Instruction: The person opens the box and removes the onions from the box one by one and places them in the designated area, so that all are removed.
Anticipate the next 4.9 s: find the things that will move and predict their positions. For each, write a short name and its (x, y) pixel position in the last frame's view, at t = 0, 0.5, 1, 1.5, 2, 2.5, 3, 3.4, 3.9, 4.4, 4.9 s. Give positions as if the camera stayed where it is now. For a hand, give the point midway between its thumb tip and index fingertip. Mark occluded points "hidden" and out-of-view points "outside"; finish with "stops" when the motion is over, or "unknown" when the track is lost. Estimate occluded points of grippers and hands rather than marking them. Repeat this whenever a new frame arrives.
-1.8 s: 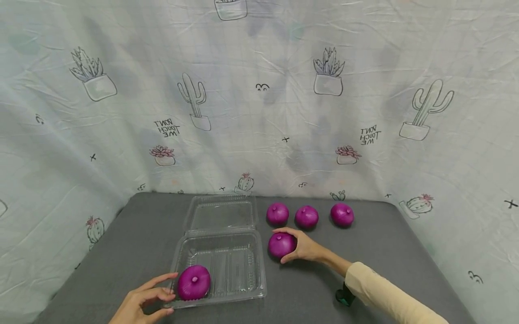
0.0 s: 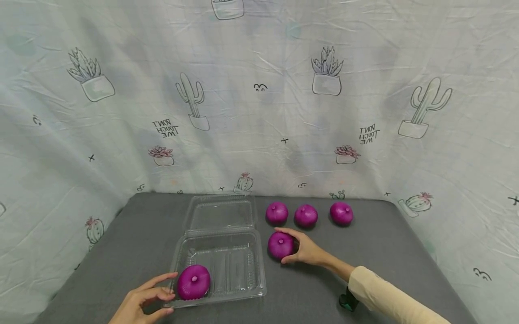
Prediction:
purple onion: (194, 282) (194, 282) (194, 282) (194, 282) (194, 282) (194, 282) (194, 282) (194, 282) (209, 277) stops
right hand: (276, 247) (277, 248) (283, 244) (291, 238) (261, 249) (223, 263) (196, 269) (189, 269) (197, 253) (195, 261) (199, 264)

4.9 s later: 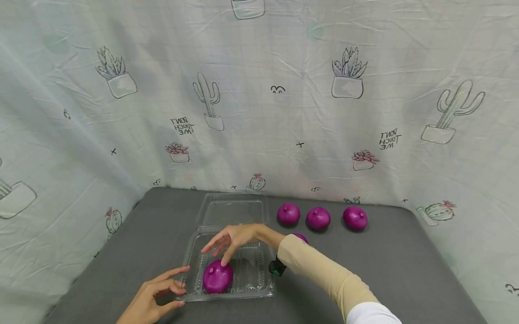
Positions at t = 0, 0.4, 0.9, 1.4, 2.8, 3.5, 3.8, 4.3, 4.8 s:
purple onion: (218, 276) (218, 273) (217, 277) (220, 273) (254, 253) (282, 256) (293, 267) (312, 293) (328, 280)
right hand: (209, 260) (214, 271) (211, 278) (212, 281) (241, 262) (268, 261) (278, 272) (298, 299) (316, 285)

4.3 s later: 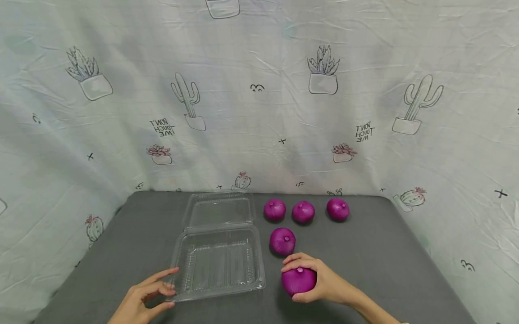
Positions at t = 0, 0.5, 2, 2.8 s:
purple onion: (299, 280) (314, 268) (311, 238) (313, 236)
right hand: (286, 287) (303, 273) (302, 243) (304, 242)

